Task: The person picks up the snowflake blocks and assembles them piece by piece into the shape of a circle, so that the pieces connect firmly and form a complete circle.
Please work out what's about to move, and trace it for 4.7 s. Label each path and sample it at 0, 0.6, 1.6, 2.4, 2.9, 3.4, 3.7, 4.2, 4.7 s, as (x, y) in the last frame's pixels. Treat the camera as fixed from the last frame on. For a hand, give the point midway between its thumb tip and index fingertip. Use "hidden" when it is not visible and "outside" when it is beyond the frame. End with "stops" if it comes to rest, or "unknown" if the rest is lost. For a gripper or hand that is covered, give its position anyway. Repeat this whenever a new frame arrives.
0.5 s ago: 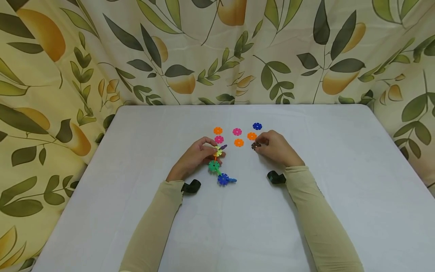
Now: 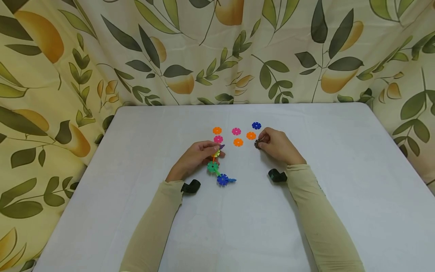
brown snowflake block: (258, 144) (248, 147) (232, 146) (229, 147) (228, 148) (227, 148) (227, 148) (226, 149) (223, 151)
right hand: (268, 142) (257, 144) (242, 145) (239, 146) (238, 146) (237, 146) (235, 146) (237, 142) (244, 136)

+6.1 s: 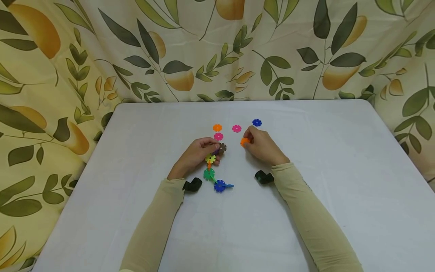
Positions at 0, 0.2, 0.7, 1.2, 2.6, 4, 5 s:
brown snowflake block: (222, 147) (222, 147) (222, 148) (222, 148) (219, 149) (213, 152) hidden
orange snowflake block: (245, 141) (244, 141) (238, 143) (231, 146) (225, 147) (221, 147) (220, 147)
pink snowflake block: (218, 136) (218, 136) (218, 136) (218, 136) (218, 136) (228, 142) (243, 150)
right hand: (253, 142) (252, 142) (246, 145) (239, 148) (233, 149) (234, 143) (250, 146)

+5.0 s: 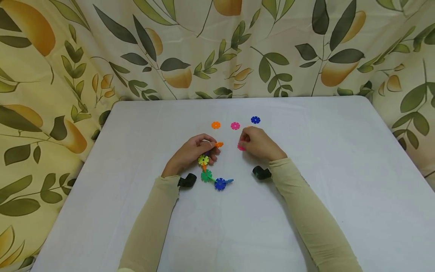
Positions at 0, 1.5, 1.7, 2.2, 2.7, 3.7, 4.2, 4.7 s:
pink snowflake block: (241, 147) (230, 143) (229, 143) (226, 144) (225, 141) (222, 141) (220, 144) (219, 145)
left hand: (223, 144) (230, 146) (230, 147) (231, 147) (229, 146) (227, 139) (226, 142) (225, 145)
right hand: (248, 143) (238, 141) (237, 141) (233, 142) (242, 131) (258, 132) (260, 134) (261, 134)

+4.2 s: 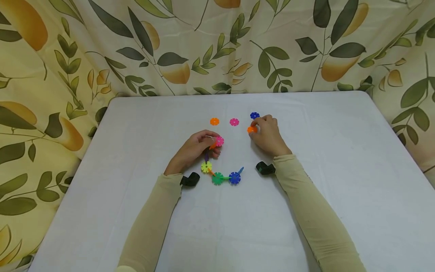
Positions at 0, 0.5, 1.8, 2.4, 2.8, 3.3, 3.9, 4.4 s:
orange snowflake block: (252, 129) (251, 132) (235, 138) (229, 141) (227, 142) stops
right hand: (259, 131) (260, 131) (244, 139) (239, 143) (236, 144) (234, 145) (233, 144) (239, 129)

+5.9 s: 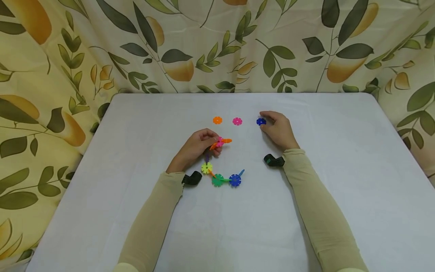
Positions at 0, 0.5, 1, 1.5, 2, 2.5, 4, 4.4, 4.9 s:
multicolored snowflake block chain: (207, 168) (207, 169) (207, 169) (207, 168) (207, 168) (206, 169) (208, 174) (209, 177) (209, 178)
pink snowflake block: (220, 142) (220, 142) (219, 142) (220, 142) (220, 142) (220, 144) hidden (217, 150) (217, 151)
blue snowflake block: (261, 121) (260, 123) (258, 126) (251, 127) (243, 135) (235, 138) (227, 139) stops
right hand: (269, 121) (268, 122) (266, 121) (258, 127) (250, 133) (244, 135) (236, 138) (234, 138) (244, 125)

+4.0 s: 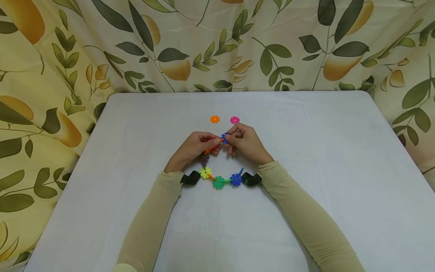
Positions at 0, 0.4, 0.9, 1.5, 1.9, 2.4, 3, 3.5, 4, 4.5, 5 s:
pink snowflake block: (235, 120) (235, 120) (235, 120) (235, 120) (234, 121) (241, 129) (244, 133) (247, 136) (248, 136) (242, 136) (234, 139)
right hand: (234, 136) (231, 137) (242, 124) (245, 127) (239, 132) (244, 132) (252, 132) (254, 136) (255, 135) (251, 136) (242, 140)

